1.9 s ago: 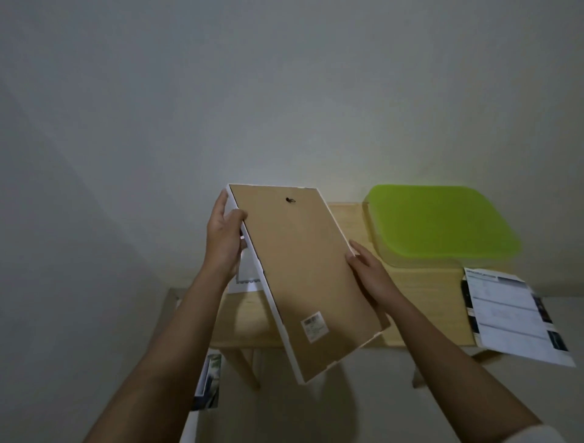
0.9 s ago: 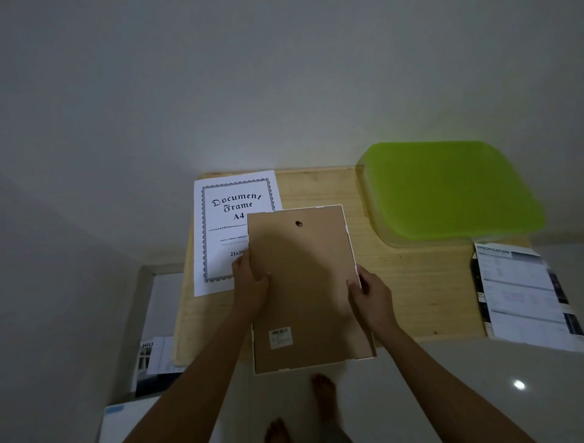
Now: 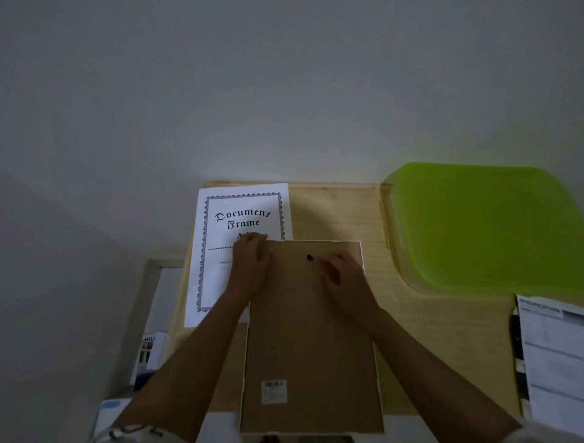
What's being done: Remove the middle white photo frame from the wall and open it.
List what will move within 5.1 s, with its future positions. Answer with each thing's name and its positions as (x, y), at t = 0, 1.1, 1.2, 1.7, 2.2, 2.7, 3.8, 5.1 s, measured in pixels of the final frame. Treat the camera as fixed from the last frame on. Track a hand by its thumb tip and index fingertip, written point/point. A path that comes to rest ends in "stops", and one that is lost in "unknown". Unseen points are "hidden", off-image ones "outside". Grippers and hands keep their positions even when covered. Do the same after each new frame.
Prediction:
brown backing board: (310, 329) (311, 333) (311, 331) (315, 326) (314, 321) (302, 315) (425, 416) (431, 383)
left hand: (267, 249)/(265, 236) (250, 263)/(248, 255) (248, 281)/(249, 271) (245, 301)/(246, 282) (241, 326)/(246, 305) (243, 333)/(234, 306) (368, 423)/(361, 386) (406, 415)/(375, 378)
right hand: (324, 271)/(319, 255) (312, 254)/(306, 252) (311, 253)/(305, 251) (313, 254)/(309, 252) (313, 253)/(308, 249) (307, 242)/(300, 240) (507, 435)/(519, 408) (490, 399)/(507, 364)

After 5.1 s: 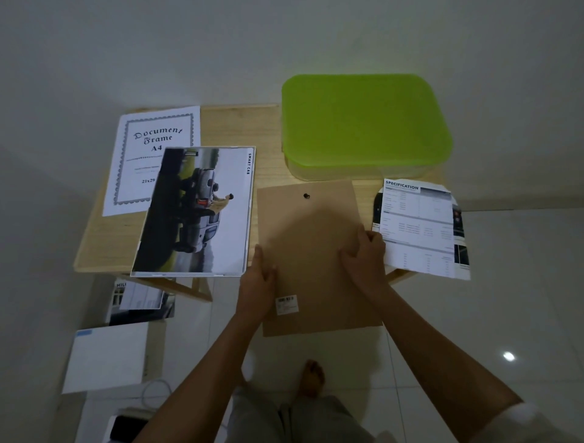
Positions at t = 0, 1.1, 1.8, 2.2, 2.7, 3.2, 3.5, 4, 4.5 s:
car photo print: (199, 209) (199, 209) (199, 209) (197, 210) (195, 208) (193, 207) (188, 204) (190, 206) (262, 186)
left hand: (272, 262)/(253, 241) (267, 275)/(252, 246) (241, 275)/(248, 268) (165, 207)/(161, 193) (171, 203)/(159, 180) (173, 205)/(161, 182) (171, 204)/(159, 181) (174, 202)/(161, 180) (231, 180)/(222, 166)
right hand: (341, 248)/(361, 224) (329, 264)/(340, 240) (308, 262)/(308, 253) (223, 191)/(238, 175) (207, 177)/(239, 150) (208, 180)/(236, 151) (218, 179)/(232, 156) (218, 201)/(233, 173) (296, 176)/(309, 136)

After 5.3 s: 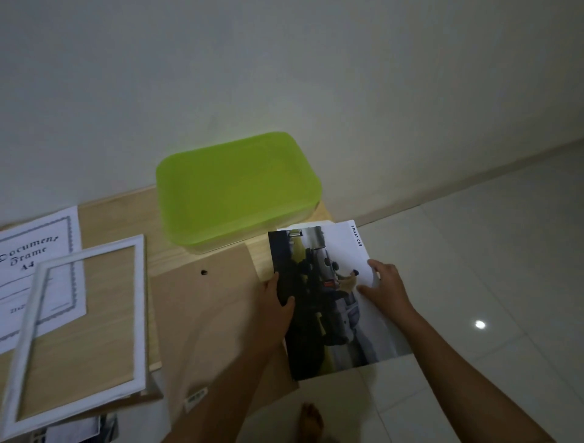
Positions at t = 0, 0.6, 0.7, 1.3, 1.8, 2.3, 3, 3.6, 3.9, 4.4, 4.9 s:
white photo frame: (84, 329) (84, 329) (84, 329) (78, 328) (77, 325) (73, 327) (72, 317) (64, 312) (63, 313) (54, 319) (54, 319)
"Document Frame A4" paper: (30, 279) (30, 279) (30, 279) (30, 279) (28, 279) (23, 282) (10, 282) outside outside outside (57, 289)
left hand: (293, 299)/(277, 274) (286, 290)/(278, 274) (272, 286)/(263, 267) (28, 311)/(26, 301) outside outside outside outside outside outside (52, 294)/(66, 277)
right hand: (357, 286)/(368, 262) (360, 285)/(361, 280) (347, 280)/(350, 280) (102, 295)/(109, 284) (13, 311)/(30, 283) (14, 321)/(28, 295) (22, 311)/(32, 284) (24, 305)/(33, 282) (26, 306)/(34, 281) outside (93, 255)/(95, 233)

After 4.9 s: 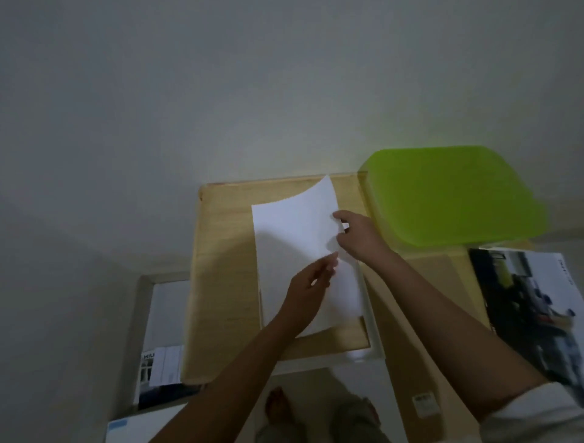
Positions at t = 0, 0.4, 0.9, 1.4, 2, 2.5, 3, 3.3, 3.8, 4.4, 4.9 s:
brown backing board: (436, 343) (436, 343) (436, 343) (436, 343) (436, 343) (441, 343) (439, 341) (391, 340) (307, 304) (296, 292) (294, 290)
"Document Frame A4" paper: (306, 260) (316, 286) (314, 285) (301, 286) (295, 289) (295, 289) (295, 289) (295, 289) (295, 289) (295, 289) hidden
left hand: (332, 268)/(338, 254) (310, 305)/(303, 293) (301, 310)/(289, 293) (280, 308)/(261, 285) (322, 296)/(306, 273) (409, 332)/(383, 313) (400, 317)/(372, 295) (348, 311)/(327, 291) (266, 283)/(248, 263) (263, 273)/(242, 253) (258, 268)/(240, 253)
right hand: (342, 236)/(335, 214) (360, 278)/(353, 255) (346, 280)/(349, 256) (333, 288)/(340, 260) (366, 307)/(367, 279) (464, 320)/(471, 306) (455, 317)/(471, 296) (413, 313)/(427, 293) (343, 276)/(349, 261) (332, 268)/(341, 254) (326, 269)/(337, 250)

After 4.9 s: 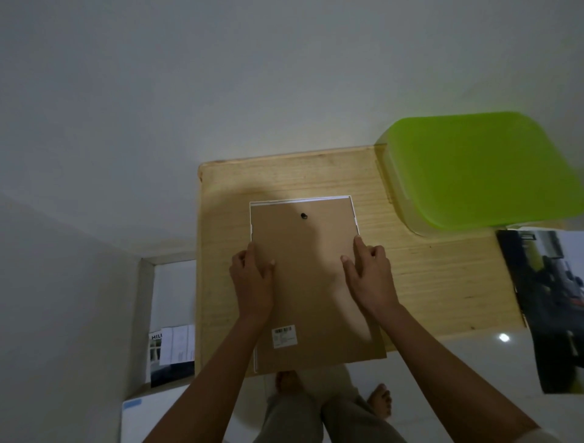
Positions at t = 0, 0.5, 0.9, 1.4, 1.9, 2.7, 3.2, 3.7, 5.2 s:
brown backing board: (312, 281) (313, 282) (311, 281) (313, 287) (318, 293) (312, 278) (311, 276) (311, 274) (303, 268)
left hand: (271, 258)/(250, 241) (280, 260)/(252, 242) (284, 259)/(252, 241) (295, 339)/(250, 296) (310, 372)/(253, 314) (311, 347)/(254, 311) (305, 343)/(254, 308) (300, 331)/(249, 298) (288, 270)/(263, 244)
right hand: (345, 257)/(357, 235) (338, 254)/(352, 229) (331, 264)/(353, 232) (339, 326)/(355, 272) (346, 365)/(361, 285) (343, 340)/(365, 282) (343, 341)/(364, 281) (352, 325)/(361, 280) (336, 253)/(354, 228)

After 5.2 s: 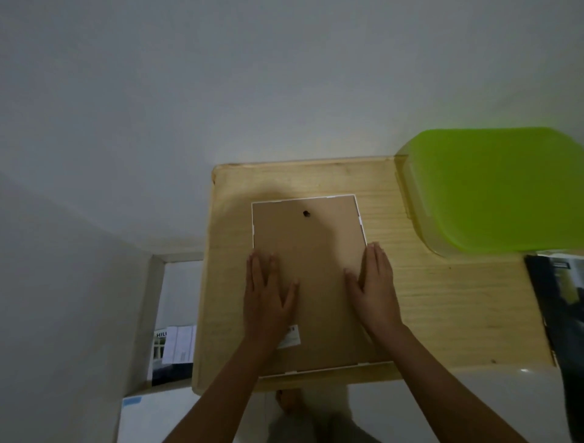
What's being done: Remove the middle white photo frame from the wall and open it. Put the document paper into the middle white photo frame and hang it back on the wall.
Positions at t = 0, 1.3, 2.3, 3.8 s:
white photo frame: (312, 280) (425, 155) (363, 201) hidden
left hand: (296, 281)/(272, 251) (410, 69)/outside (216, 56)/outside unknown
right hand: (348, 267)/(369, 242) (439, 192)/(430, 136) (456, 130)/(478, 65) unknown

